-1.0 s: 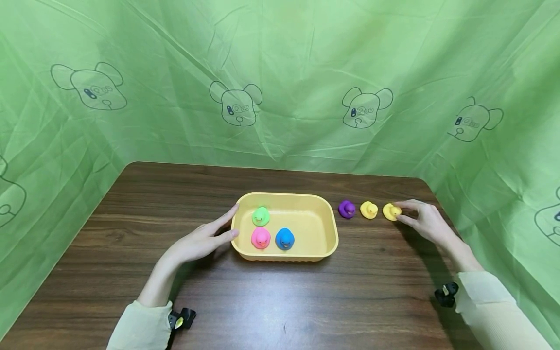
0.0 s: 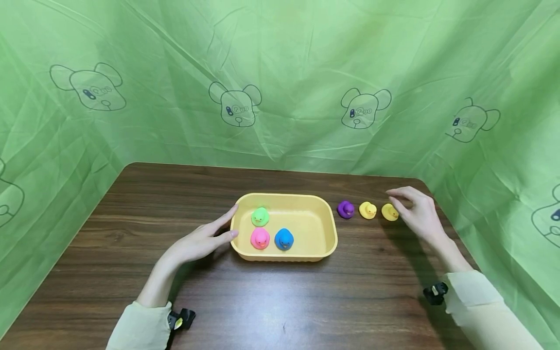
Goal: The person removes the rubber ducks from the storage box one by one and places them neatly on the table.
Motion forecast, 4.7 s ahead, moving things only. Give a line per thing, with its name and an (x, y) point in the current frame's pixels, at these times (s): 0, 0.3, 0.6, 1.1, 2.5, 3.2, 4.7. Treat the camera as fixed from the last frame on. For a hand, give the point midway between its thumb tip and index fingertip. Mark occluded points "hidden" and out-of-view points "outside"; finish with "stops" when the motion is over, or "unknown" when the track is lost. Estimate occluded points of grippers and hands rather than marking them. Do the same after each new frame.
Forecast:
right hand: (391, 196) (382, 195) (374, 194) (360, 195) (302, 212) (285, 228) (281, 243)

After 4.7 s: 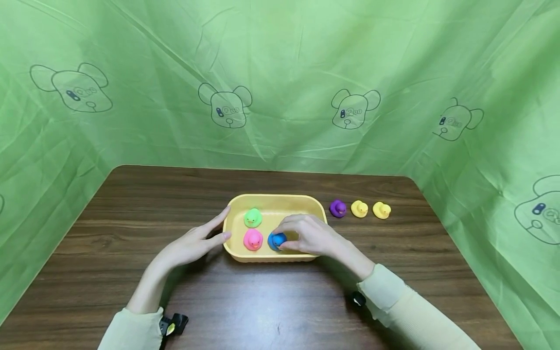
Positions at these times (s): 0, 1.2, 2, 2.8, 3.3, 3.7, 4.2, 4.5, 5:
blue rubber duck: (277, 240) (277, 239) (281, 229) (299, 219) (312, 215) (324, 213) (338, 213) (343, 216) (345, 222)
right hand: (274, 244) (274, 243) (278, 233) (297, 223) (311, 218) (323, 216) (339, 216) (344, 219) (346, 225)

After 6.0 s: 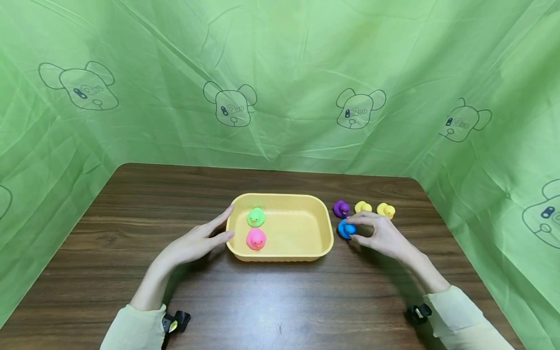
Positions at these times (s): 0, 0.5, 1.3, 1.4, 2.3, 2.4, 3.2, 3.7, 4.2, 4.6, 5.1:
right hand: (349, 231) (348, 232) (352, 222) (352, 220) (332, 209) (330, 208) (298, 211) (269, 214) (257, 222) (252, 231) (249, 241)

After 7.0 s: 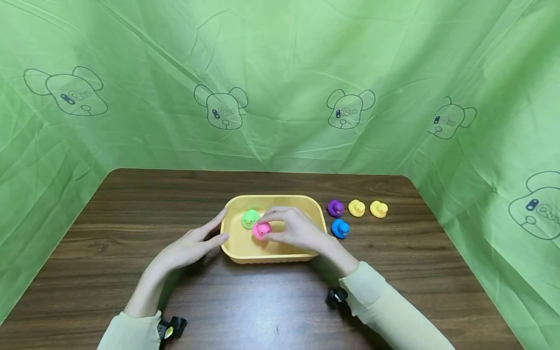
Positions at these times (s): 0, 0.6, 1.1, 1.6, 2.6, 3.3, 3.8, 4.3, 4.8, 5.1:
pink rubber duck: (262, 230) (274, 223) (283, 220) (293, 219) (315, 219) (334, 220) (350, 221) (359, 223) (363, 225) (362, 227)
right hand: (257, 234) (270, 226) (279, 224) (291, 224) (313, 223) (333, 224) (350, 223) (360, 224) (364, 226) (363, 228)

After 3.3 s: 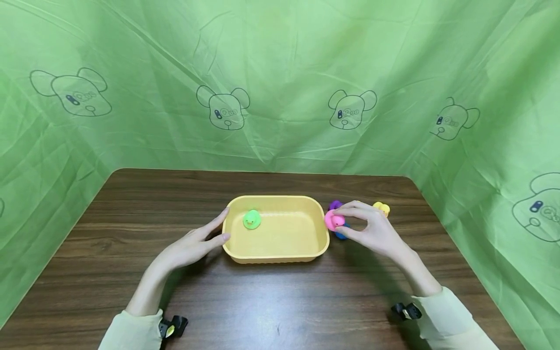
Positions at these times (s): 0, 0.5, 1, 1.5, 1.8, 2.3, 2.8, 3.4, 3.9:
pink rubber duck: (335, 221) (351, 222) (360, 224) (364, 225) stops
right hand: (334, 225) (352, 224) (362, 224) (366, 226) (365, 228) (364, 230) (364, 229) (366, 215) (350, 208)

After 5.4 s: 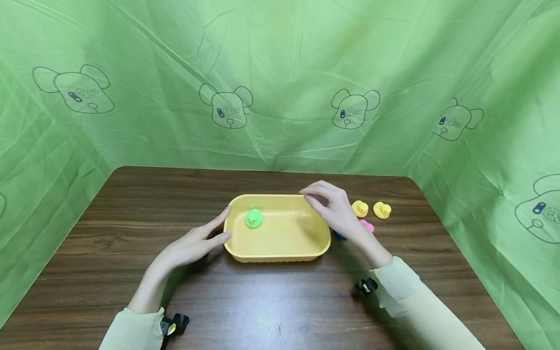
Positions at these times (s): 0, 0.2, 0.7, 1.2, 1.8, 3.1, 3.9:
right hand: (301, 196) (294, 196) (280, 197) (263, 202) (249, 204) (246, 219) (249, 218)

